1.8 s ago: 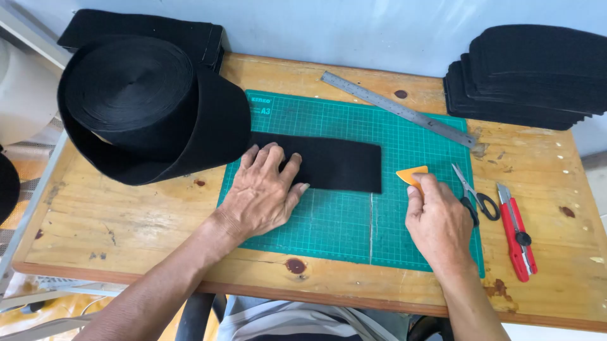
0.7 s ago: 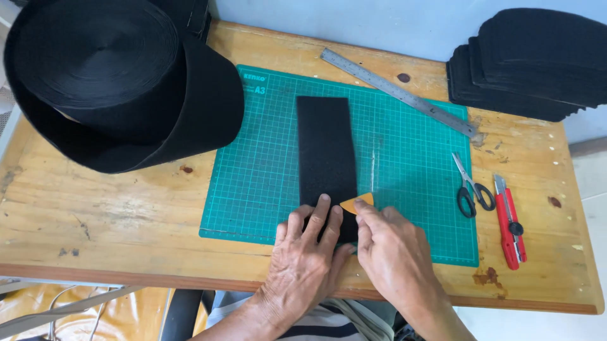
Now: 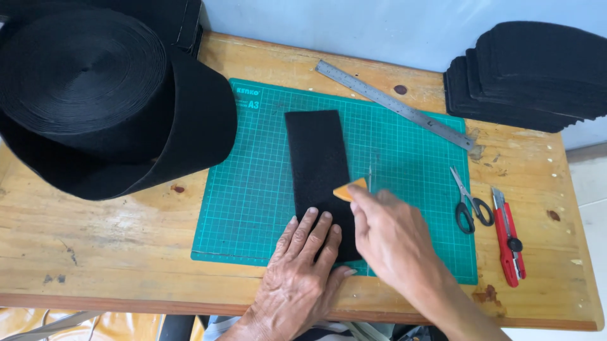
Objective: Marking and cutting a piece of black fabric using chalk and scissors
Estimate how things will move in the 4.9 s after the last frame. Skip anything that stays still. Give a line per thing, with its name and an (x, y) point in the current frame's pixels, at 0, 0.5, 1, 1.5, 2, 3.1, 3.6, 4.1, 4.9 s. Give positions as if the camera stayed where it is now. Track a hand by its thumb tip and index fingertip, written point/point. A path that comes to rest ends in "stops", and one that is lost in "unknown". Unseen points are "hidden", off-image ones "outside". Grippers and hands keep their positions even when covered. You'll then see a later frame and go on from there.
black rectangular fabric piece: (322, 182) (326, 184) (324, 183) (321, 180) (316, 183) (319, 200) (324, 196) stops
orange plastic scraper: (354, 193) (342, 147) (338, 195) (324, 200) (314, 150) (346, 204) (337, 127) (336, 199) (325, 197)
left hand: (355, 268)/(338, 227) (354, 265)/(341, 229) (353, 270)/(342, 227) (346, 275)/(337, 226) (351, 282)/(337, 228) (355, 285)/(340, 228) (353, 272)/(335, 225) (353, 274)/(340, 220) (349, 274)/(342, 215)
right hand: (355, 205)/(347, 188) (343, 161)/(339, 146) (339, 213)/(334, 189) (324, 217)/(317, 196) (317, 157)/(312, 147) (350, 217)/(342, 196) (343, 134)/(334, 127) (340, 218)/(333, 193) (328, 215)/(323, 190)

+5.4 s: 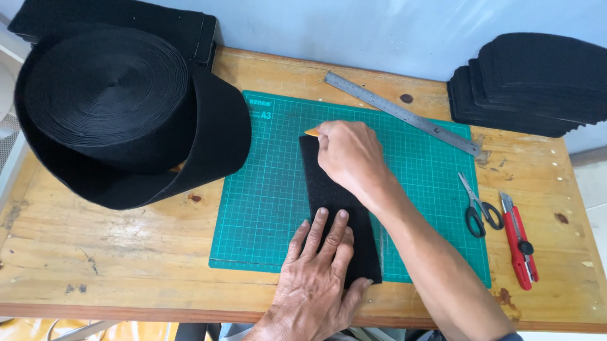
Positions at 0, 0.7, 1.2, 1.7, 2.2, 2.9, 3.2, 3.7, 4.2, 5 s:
black rectangular fabric piece: (339, 204) (339, 206) (338, 203) (337, 200) (338, 202) (338, 202) (339, 204) (345, 213) (335, 185) (351, 160)
orange plastic scraper: (317, 133) (304, 132) (310, 169) (340, 198) (322, 125) (347, 131) (376, 151) (417, 154) (495, 184) (517, 191)
left hand: (367, 282)/(351, 232) (366, 282)/(351, 230) (367, 283)/(353, 232) (365, 282)/(353, 218) (370, 281)/(351, 230) (369, 280)/(352, 230) (371, 263)/(340, 210) (382, 155)/(371, 167) (324, 174)/(318, 153) (340, 146)/(341, 123)
right hand: (326, 137)/(318, 132) (315, 143)/(306, 136) (314, 182)/(309, 164) (349, 222)/(336, 192) (330, 133)/(318, 125) (355, 139)/(342, 130) (371, 160)/(379, 149) (397, 166)/(408, 157) (478, 191)/(492, 173) (507, 193)/(516, 189)

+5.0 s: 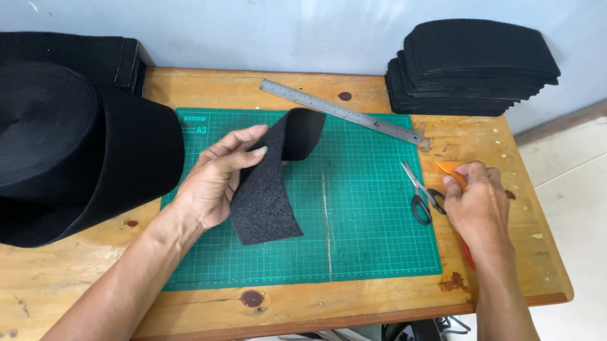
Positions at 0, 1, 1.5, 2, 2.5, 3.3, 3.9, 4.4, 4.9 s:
black rectangular fabric piece: (270, 166) (293, 162) (273, 163) (259, 161) (251, 169) (247, 148) (260, 148) (273, 153) (239, 109)
black-handled scissors: (420, 191) (420, 191) (418, 191) (377, 170) (371, 170) (332, 168) (363, 147) (353, 135) (333, 161)
left hand: (261, 153)/(266, 130) (219, 108)/(268, 126) (248, 136)/(223, 164) (240, 130)/(214, 160) (244, 135)/(238, 123) (218, 118)/(219, 113) (237, 137)/(248, 127) (320, 174)/(313, 176) (302, 118)/(291, 110)
right hand: (449, 177)/(459, 172) (344, 181)/(347, 173) (416, 198)/(429, 213) (374, 198)/(385, 186) (371, 187)/(385, 179) (322, 193)/(339, 166) (347, 167)/(368, 142) (334, 160)/(355, 141) (329, 179)/(325, 191)

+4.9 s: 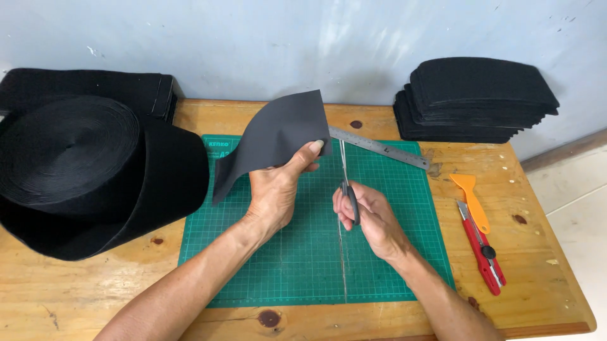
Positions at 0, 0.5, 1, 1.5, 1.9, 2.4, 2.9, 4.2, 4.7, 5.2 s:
black rectangular fabric piece: (266, 137) (270, 136) (269, 138) (273, 143) (275, 145) (276, 146) (279, 149) (267, 141) stops
left hand: (320, 145)/(309, 138) (326, 150)/(316, 137) (326, 153)/(317, 138) (332, 160)/(320, 139) (335, 163)/(321, 143) (337, 166)/(322, 145) (340, 170)/(326, 149) (330, 159)/(312, 135) stops

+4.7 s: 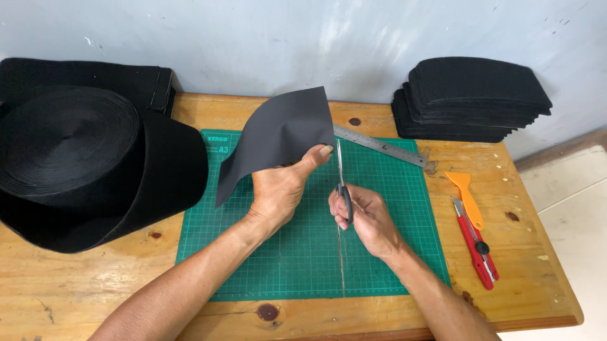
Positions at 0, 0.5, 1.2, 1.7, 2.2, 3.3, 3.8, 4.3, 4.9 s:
black rectangular fabric piece: (267, 135) (267, 134) (266, 136) (268, 137) (269, 138) (270, 139) (270, 139) (268, 138) (281, 163)
black-handled scissors: (342, 185) (342, 185) (340, 187) (340, 187) (342, 187) (341, 189) (341, 189) (342, 188) (376, 161)
left hand: (329, 153)/(313, 131) (327, 150)/(314, 129) (329, 152)/(313, 133) (331, 152)/(316, 134) (335, 155)/(320, 138) (334, 152)/(321, 139) (336, 152)/(322, 139) (336, 151)/(322, 141) (350, 178)/(340, 171)
right hand: (336, 201)/(336, 213) (335, 200)/(335, 213) (334, 203)/(333, 213) (334, 202)/(334, 214) (335, 203)/(335, 215) (332, 201)/(331, 218) (331, 201)/(332, 218) (334, 200)/(333, 215) (360, 175)/(358, 164)

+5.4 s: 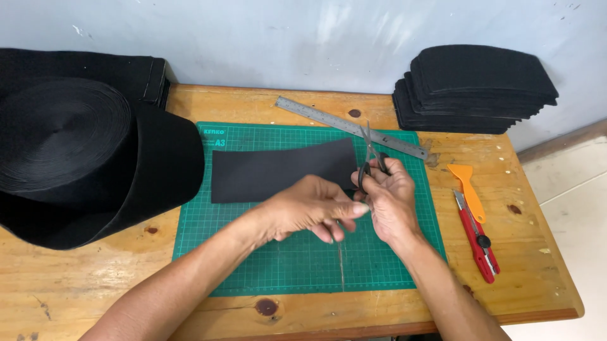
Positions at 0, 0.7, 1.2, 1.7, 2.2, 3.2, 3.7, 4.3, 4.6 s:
black rectangular fabric piece: (283, 172) (263, 190) (257, 183) (258, 188) (260, 193) (262, 193) (263, 196) stops
black-handled scissors: (370, 156) (354, 166) (336, 188) (332, 190) (332, 191) (338, 186) stops
left hand: (367, 211)/(356, 214) (314, 161)/(308, 154) (304, 142)/(292, 133) (309, 152)/(300, 139) (312, 157)/(305, 145) (310, 148)/(308, 152) (307, 147)/(301, 156) (312, 152)/(309, 159) (316, 153)/(312, 160)
right hand: (353, 173)/(370, 162) (340, 183)/(349, 171) (332, 210)/(340, 219) (325, 206)/(336, 222) (324, 210)/(334, 222) (330, 205)/(337, 217) stops

